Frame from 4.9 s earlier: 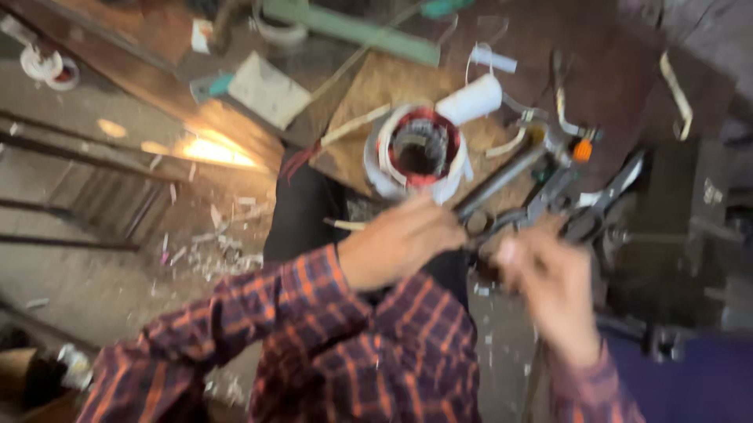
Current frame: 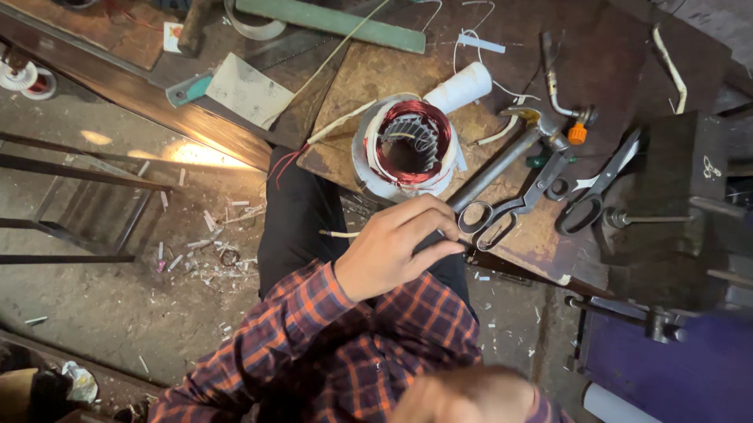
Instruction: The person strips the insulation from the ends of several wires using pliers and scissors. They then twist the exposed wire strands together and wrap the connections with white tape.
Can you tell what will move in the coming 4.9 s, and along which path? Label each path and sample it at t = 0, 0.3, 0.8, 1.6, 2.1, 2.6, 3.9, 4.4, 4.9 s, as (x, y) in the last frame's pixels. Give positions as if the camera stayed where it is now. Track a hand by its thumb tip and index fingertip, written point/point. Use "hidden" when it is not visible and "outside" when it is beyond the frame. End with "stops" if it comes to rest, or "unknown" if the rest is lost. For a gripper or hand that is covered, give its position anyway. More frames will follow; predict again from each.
cream sleeve on yellow lead wire: (347, 234) (342, 229) (384, 227) (391, 288) (401, 299) (409, 295) (496, 264) (493, 255) (499, 262)
left hand: (458, 252)/(450, 232) (438, 246)/(438, 208) (435, 235)/(442, 214) (391, 287)/(381, 230) (385, 366)/(386, 361) (388, 383)/(381, 377) (452, 226)/(467, 214) (458, 226)/(465, 213) (461, 236)/(467, 221)

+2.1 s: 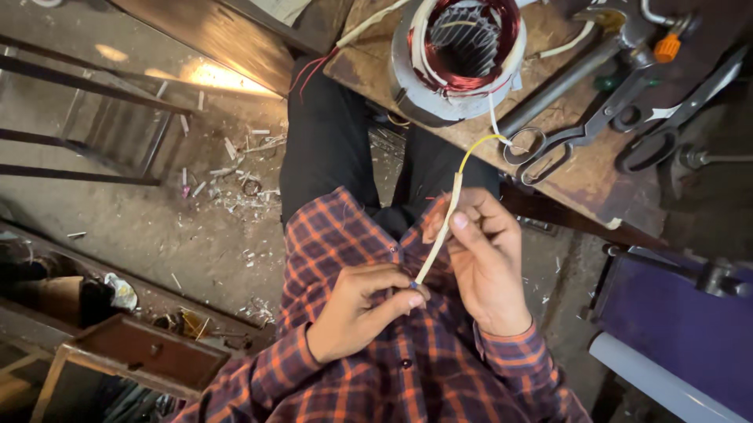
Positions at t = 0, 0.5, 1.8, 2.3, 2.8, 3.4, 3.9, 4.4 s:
motor stator with copper windings: (461, 49) (461, 49) (469, 30) (467, 33) (470, 29) stops
cream sleeve on yellow lead wire: (441, 231) (449, 228) (560, 197) (558, 187) (564, 196) (543, 170) (533, 163) (537, 157)
left hand: (418, 300)/(418, 295) (420, 317)/(412, 310) (514, 147)/(536, 132) (522, 148)/(534, 132) (525, 161)/(536, 141) (534, 157)/(522, 146) (525, 161)/(523, 142) (521, 148)/(524, 133)
right hand: (453, 218)/(444, 211) (456, 210)/(441, 207) (537, 194)/(544, 192) (542, 197)/(543, 202) (539, 198)/(544, 199) (529, 176)/(544, 161) (527, 166)/(540, 156) (535, 166)/(551, 156)

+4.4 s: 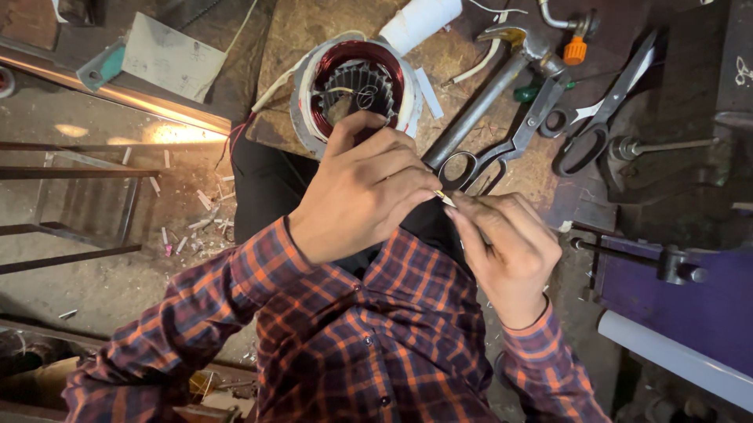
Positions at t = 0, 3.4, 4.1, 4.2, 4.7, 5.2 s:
cream sleeve on yellow lead wire: (449, 202) (455, 228) (464, 215) (460, 217) (472, 215) (480, 209)
left hand: (431, 197)/(430, 183) (423, 202)/(427, 187) (427, 197)/(433, 182) (424, 198)/(433, 183) (425, 196)/(438, 186) (402, 223)/(398, 207)
right hand: (454, 208)/(464, 197) outside (493, 253)/(479, 250) (492, 248)/(483, 247) (516, 232)/(522, 229) (512, 232)/(520, 228)

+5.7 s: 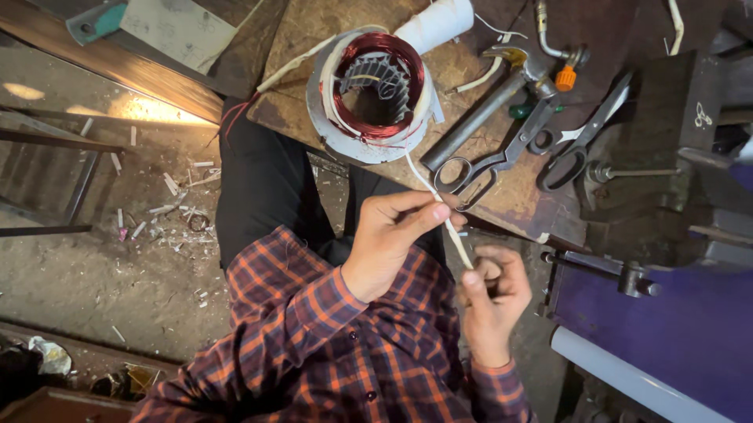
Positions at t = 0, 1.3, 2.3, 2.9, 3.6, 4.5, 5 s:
motor stator with copper windings: (372, 94) (372, 94) (380, 91) (379, 63) (369, 52) (361, 76) (361, 76)
cream sleeve on yellow lead wire: (455, 237) (444, 243) (338, 213) stops
cream insulation sleeve piece: (481, 78) (481, 78) (481, 78) (481, 78) (481, 78) (470, 216) (483, 205)
left hand: (442, 212)/(453, 202) (435, 217)/(450, 210) (357, 114)/(312, 55) outside outside (348, 43)/(344, 10) (468, 202)/(474, 193)
right hand: (468, 267)/(479, 256) (459, 277)/(465, 270) (431, 175)/(466, 93) (509, 96)/(487, 91) outside (565, 150)/(565, 176) (492, 210)/(508, 195)

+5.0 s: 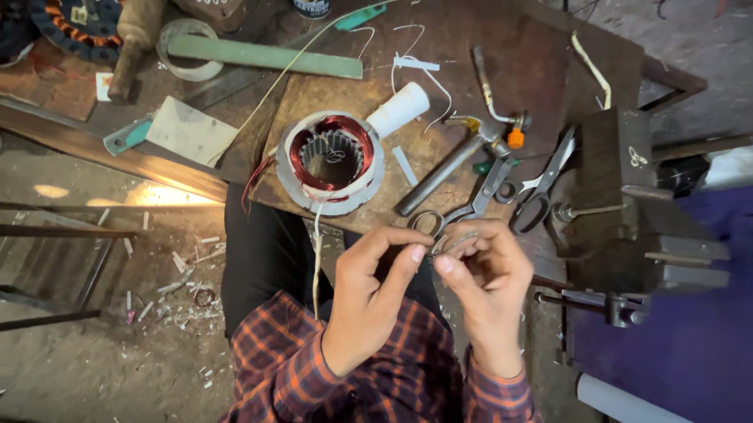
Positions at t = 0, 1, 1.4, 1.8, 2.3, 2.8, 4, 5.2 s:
cream insulation sleeve piece: (431, 250) (450, 264) (442, 270) (429, 279) (430, 279) (411, 271) hidden (446, 397)
left hand: (419, 249)/(424, 242) (439, 271)/(433, 255) (433, 282)/(428, 265) (421, 276)/(424, 261) (424, 285)/(424, 266) (403, 281)/(402, 267) outside outside
right hand: (442, 255)/(455, 241) (457, 261)/(470, 257) (451, 264)/(464, 258) (434, 285)/(454, 266) (427, 286)/(445, 276) (422, 268)/(446, 248) (438, 255)/(453, 252) (444, 259)/(461, 248)

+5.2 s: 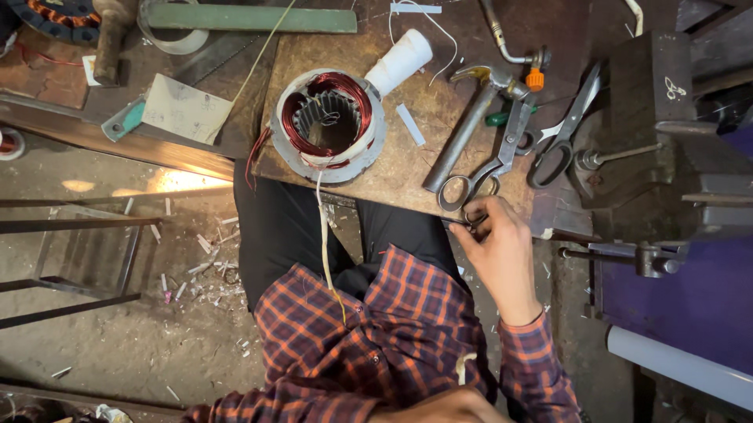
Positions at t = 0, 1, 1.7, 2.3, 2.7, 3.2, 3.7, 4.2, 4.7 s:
cream insulation sleeve piece: (464, 368) (403, 244) (404, 233) (395, 230) (405, 244) (407, 247) (414, 253) (417, 257) (400, 272)
large all-metal scissors: (497, 166) (472, 220) (421, 259) (417, 264) (429, 266) (432, 269) (432, 274) (435, 279) (449, 260)
left hand: outside (392, 254)/(402, 236) (394, 241)/(395, 228) (393, 237)/(388, 226) (404, 249)/(402, 237) (407, 251)/(404, 237) (408, 257)/(408, 242) (416, 263)/(414, 250) (394, 266)/(407, 259)
right hand: (456, 224)/(474, 212) (457, 245)/(451, 247) (407, 321)/(407, 277) (397, 321)/(413, 291) (404, 304)/(413, 292) (418, 303)/(418, 294) (399, 306)/(415, 286) (405, 305)/(417, 303) (421, 288)/(425, 293)

